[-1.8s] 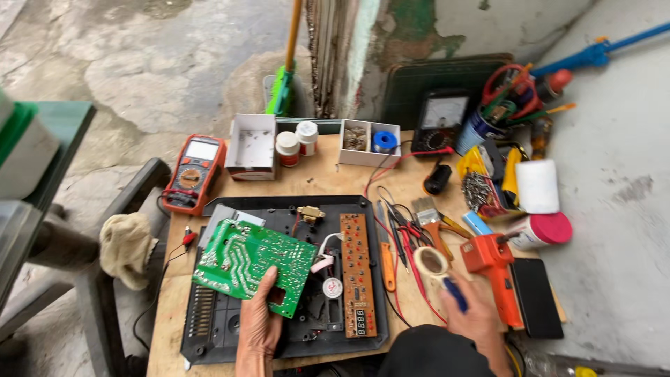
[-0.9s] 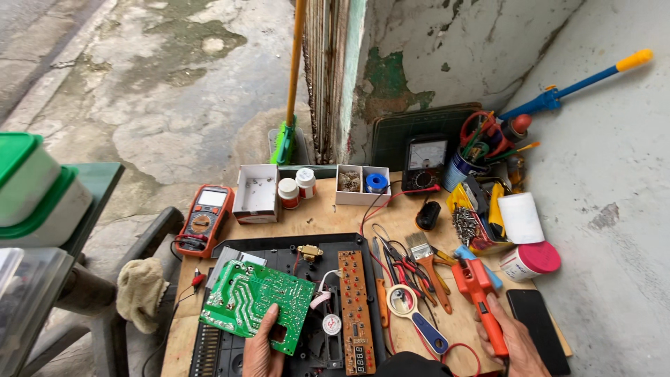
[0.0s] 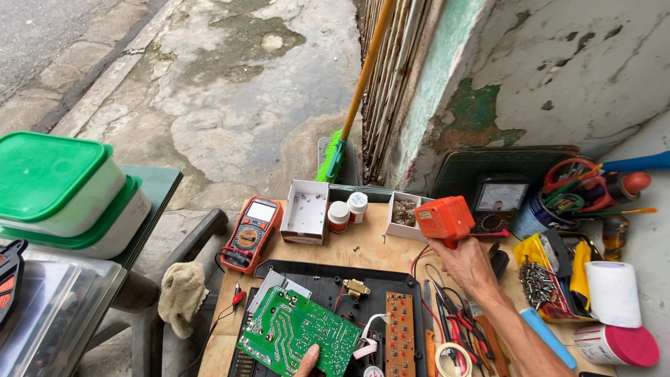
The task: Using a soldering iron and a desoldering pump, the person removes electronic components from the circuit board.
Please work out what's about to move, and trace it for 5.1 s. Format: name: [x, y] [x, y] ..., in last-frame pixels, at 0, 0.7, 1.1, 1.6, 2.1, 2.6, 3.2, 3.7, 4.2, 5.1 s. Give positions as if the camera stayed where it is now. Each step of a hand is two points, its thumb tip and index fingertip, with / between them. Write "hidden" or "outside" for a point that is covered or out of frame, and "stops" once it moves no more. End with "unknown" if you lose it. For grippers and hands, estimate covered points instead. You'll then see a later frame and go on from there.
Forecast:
orange soldering gun: [445, 221] [448, 222] [449, 219] [452, 284] [435, 312] [423, 342] [424, 346] [423, 349] [426, 346] [420, 348]
right hand: [429, 244]/[440, 267] [431, 245]/[437, 262] [432, 243]/[436, 263] [424, 304]/[425, 300] [409, 342]/[407, 345] [402, 371]/outside [404, 374]/[397, 357] outside/[397, 341] outside/[406, 344] outside/[403, 374]

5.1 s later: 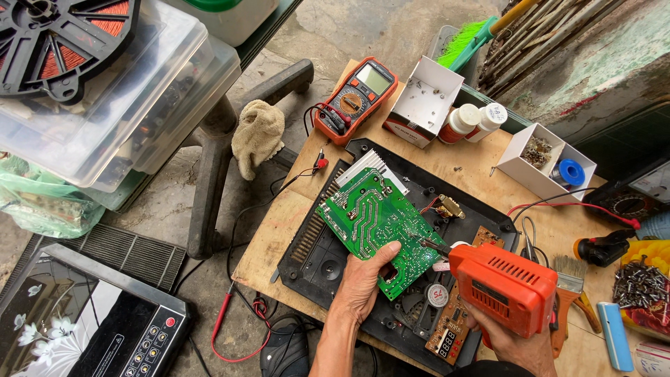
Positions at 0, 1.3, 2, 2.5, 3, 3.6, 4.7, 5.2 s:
orange soldering gun: [501, 291] [502, 290] [508, 292] [506, 291] [503, 290] [501, 290] [505, 290] [624, 227]
right hand: [471, 308]/[473, 305] [472, 310]/[491, 274] [475, 308]/[481, 288] [473, 307]/[480, 285] [470, 307]/[477, 291] [470, 306]/[475, 291] [472, 305]/[479, 280] [570, 228]/[577, 218]

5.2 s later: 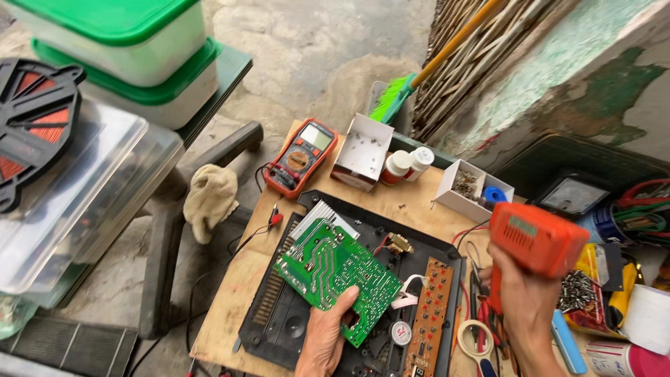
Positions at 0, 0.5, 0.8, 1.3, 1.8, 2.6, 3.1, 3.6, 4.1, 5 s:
green circuit board: [338, 281] [336, 280] [340, 278] [340, 276] [340, 275] [329, 281] [329, 290] [324, 283] stops
orange soldering gun: [534, 243] [519, 206] [530, 237] [465, 298] [480, 302] outside outside outside outside outside
left hand: [355, 293]/[344, 275] [354, 292]/[337, 271] [355, 292]/[348, 273] [356, 293]/[347, 271] [356, 294]/[349, 274] [352, 300]/[340, 301] [340, 355]/[309, 333] [431, 345]/[422, 312] [456, 308]/[456, 302] [497, 194]/[501, 186]
right hand: [495, 250]/[500, 240] [490, 221]/[490, 224] [494, 245]/[499, 233] [439, 323]/[435, 314] [448, 325]/[446, 320] outside outside outside outside [653, 322]/[624, 303]

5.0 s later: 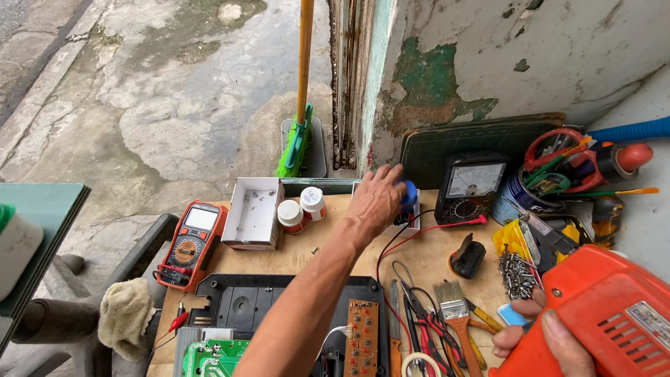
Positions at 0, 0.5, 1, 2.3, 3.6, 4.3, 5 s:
orange soldering gun: [607, 314] [585, 337] outside outside outside outside outside
blue solder wire spool: [405, 195] [360, 290] outside outside outside outside outside
left hand: [400, 204]/[403, 194] [365, 333]/[369, 306] outside outside outside outside outside
right hand: [555, 321]/[534, 297] [494, 338]/[485, 323] outside outside outside outside outside

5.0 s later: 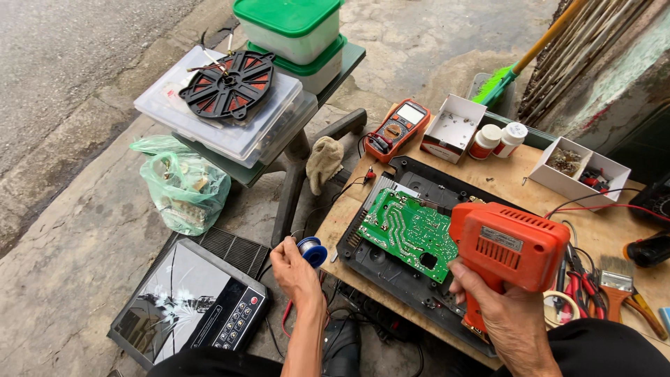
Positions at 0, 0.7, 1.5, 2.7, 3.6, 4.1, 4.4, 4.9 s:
orange soldering gun: [507, 250] [533, 249] [552, 261] [500, 267] [518, 264] [517, 284] stops
blue solder wire spool: [311, 252] [334, 228] [350, 200] [334, 233] stops
left hand: [287, 244]/[296, 252] [315, 216]/[321, 219] [315, 211]/[322, 215] [424, 274]/[421, 282] [434, 280]/[430, 286] [415, 229]/[411, 238] [416, 237]/[413, 240] [417, 238]/[413, 239]
right hand: [457, 268]/[459, 264] [479, 264]/[490, 251] [496, 276]/[504, 256] [440, 286]/[450, 266] [461, 271]/[462, 282] [471, 290]/[502, 263] [479, 313]/[472, 291] [472, 299]/[479, 290]

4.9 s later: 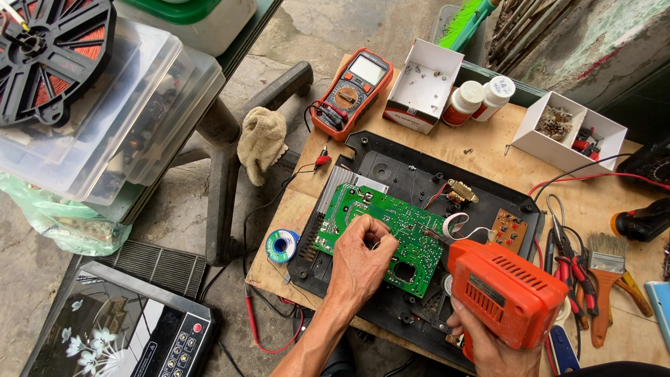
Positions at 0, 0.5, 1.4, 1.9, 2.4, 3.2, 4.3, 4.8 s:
right hand: [457, 308]/[463, 295] [454, 308]/[466, 290] [453, 307]/[479, 280] [452, 308]/[473, 283] [451, 310]/[469, 286] [456, 307]/[518, 264] [466, 311]/[479, 288] [462, 305]/[467, 296]

